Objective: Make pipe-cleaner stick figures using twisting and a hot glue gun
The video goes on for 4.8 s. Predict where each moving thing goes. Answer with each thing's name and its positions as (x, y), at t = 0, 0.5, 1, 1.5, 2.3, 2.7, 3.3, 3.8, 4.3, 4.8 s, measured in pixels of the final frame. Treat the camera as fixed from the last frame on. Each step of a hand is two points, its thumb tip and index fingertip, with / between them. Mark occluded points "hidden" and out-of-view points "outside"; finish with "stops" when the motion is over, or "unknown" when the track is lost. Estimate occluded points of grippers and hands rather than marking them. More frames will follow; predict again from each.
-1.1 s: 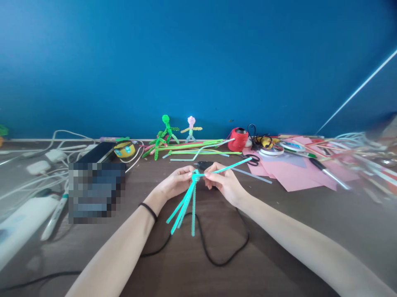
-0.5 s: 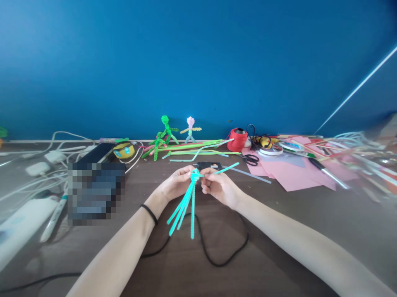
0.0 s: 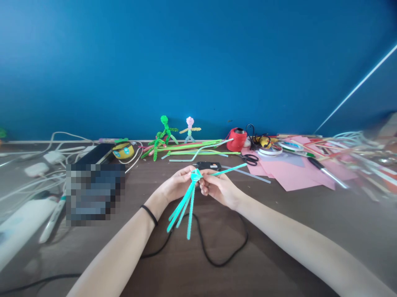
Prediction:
teal pipe-cleaner figure: (195, 179) (197, 175) (200, 173) (199, 174) (200, 173) (199, 176) (199, 171) (202, 176) stops
left hand: (193, 176)/(194, 177) (192, 166)/(190, 168) (201, 166)/(198, 168) (201, 168)/(198, 170) (200, 163)/(197, 166) (197, 167)/(197, 170) (199, 170)/(198, 168) stops
right hand: (203, 175)/(200, 177) (206, 172)/(203, 172) (208, 171)/(205, 170) (207, 172)/(204, 171) (209, 169)/(208, 168) (207, 171)/(203, 169) (208, 172)/(202, 168) (209, 170)/(206, 168) stops

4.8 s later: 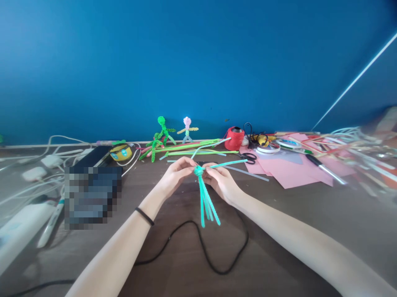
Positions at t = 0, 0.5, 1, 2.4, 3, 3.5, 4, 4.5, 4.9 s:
teal pipe-cleaner figure: (200, 174) (197, 174) (195, 175) (186, 172) (181, 169) (180, 170) (183, 171) (185, 172) (185, 173)
black hot glue gun: (207, 167) (207, 167) (207, 167) (207, 167) (208, 169) (214, 154) (207, 167) stops
left hand: (195, 168)/(195, 167) (195, 168)/(195, 170) (194, 168)/(192, 170) (184, 167)/(182, 170) (178, 166)/(177, 165) (178, 166)/(175, 165) (181, 168)/(181, 167) (182, 170)/(180, 171) (182, 170)/(181, 171)
right hand: (207, 169)/(204, 170) (206, 169)/(202, 171) (206, 170)/(201, 172) (209, 165)/(209, 172) (209, 176)/(213, 179) (218, 161)/(215, 163) (213, 179)/(204, 179) (206, 177)/(211, 185) (205, 177)/(213, 186)

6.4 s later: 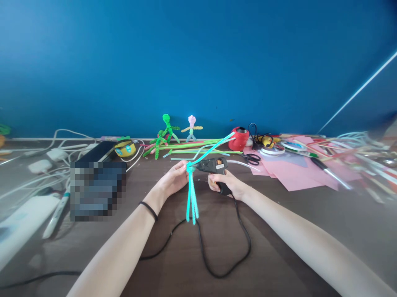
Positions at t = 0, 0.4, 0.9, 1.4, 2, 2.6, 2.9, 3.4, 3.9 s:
teal pipe-cleaner figure: (190, 171) (190, 171) (189, 170) (190, 171) (191, 174) (196, 178) (195, 177) (194, 176) (197, 176)
black hot glue gun: (213, 166) (213, 166) (217, 163) (211, 170) (211, 170) (219, 185) stops
left hand: (188, 168)/(186, 169) (188, 168)/(185, 170) (186, 167)/(185, 166) (186, 168)/(185, 167) (188, 170)/(188, 169) (193, 173)/(192, 173) (192, 172)/(191, 174) (191, 173)/(191, 173) (194, 174)/(195, 174)
right hand: (210, 178)/(219, 187) (210, 178)/(214, 183) (213, 169)/(212, 174) (209, 165)/(209, 179) (213, 169)/(221, 179) (207, 170)/(209, 173) (206, 171)/(211, 174) (206, 171)/(205, 172) (209, 170)/(205, 172)

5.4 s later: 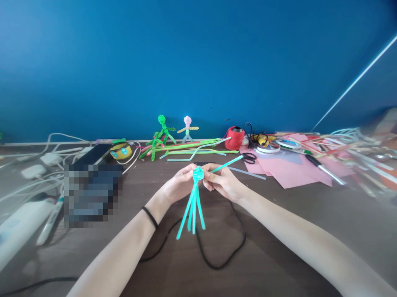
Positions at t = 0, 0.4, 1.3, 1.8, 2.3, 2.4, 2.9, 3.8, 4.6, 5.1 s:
left hand: (195, 174)/(195, 175) (196, 163)/(194, 165) (200, 169)/(198, 171) (201, 170)/(197, 171) (198, 165)/(196, 168) (198, 166)/(196, 168) (201, 170)/(199, 173) (197, 172)/(198, 173) (198, 177)/(198, 177) (198, 173)/(198, 174)

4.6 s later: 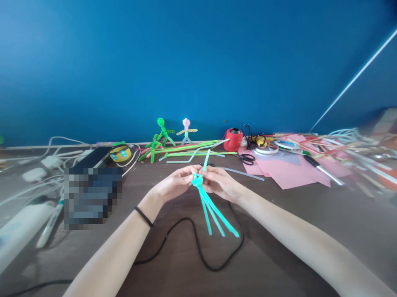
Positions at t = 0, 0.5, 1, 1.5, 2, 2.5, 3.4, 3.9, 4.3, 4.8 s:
teal pipe-cleaner figure: (198, 182) (201, 179) (203, 173) (203, 174) (202, 175) (201, 176) (198, 177) (198, 178) (198, 178) (188, 174)
black hot glue gun: (212, 187) (212, 187) (212, 187) (212, 187) (212, 187) (212, 187) (212, 187) (212, 187) (212, 187) (206, 172)
left hand: (196, 179)/(196, 179) (195, 175)/(195, 176) (197, 166)/(196, 170) (199, 168)/(197, 173) (199, 170)/(197, 174) (196, 172)/(197, 175) (197, 172)/(197, 174) (199, 171)/(198, 175) (199, 173)/(198, 175) (186, 169)/(184, 172)
right hand: (202, 174)/(207, 181) (202, 170)/(205, 178) (205, 164)/(208, 172) (205, 165)/(206, 171) (207, 167)/(208, 169) (206, 169)/(206, 168) (204, 171)/(206, 169) (204, 172)/(204, 171) (203, 172)/(204, 171) (210, 168)/(223, 178)

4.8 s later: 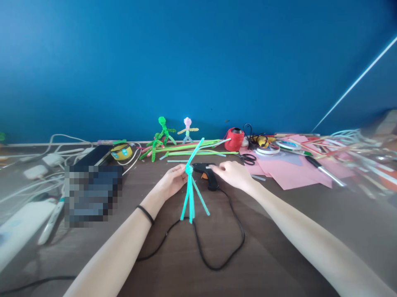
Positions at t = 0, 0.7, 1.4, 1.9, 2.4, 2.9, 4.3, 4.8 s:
teal pipe-cleaner figure: (189, 173) (182, 169) (187, 175) (188, 181) stops
black hot glue gun: (207, 172) (213, 156) (213, 163) (209, 167) (209, 167) (209, 167) (203, 168) (205, 168)
left hand: (186, 168)/(185, 171) (180, 164)/(179, 166) (185, 171)/(186, 171) (185, 176)/(187, 176) stops
right hand: (211, 168)/(223, 178) (213, 171)/(210, 167) (212, 173)/(212, 179) (209, 181)/(215, 185) (208, 182)/(215, 186) (207, 183)/(214, 187) (202, 171)/(206, 173) (209, 169)/(216, 171)

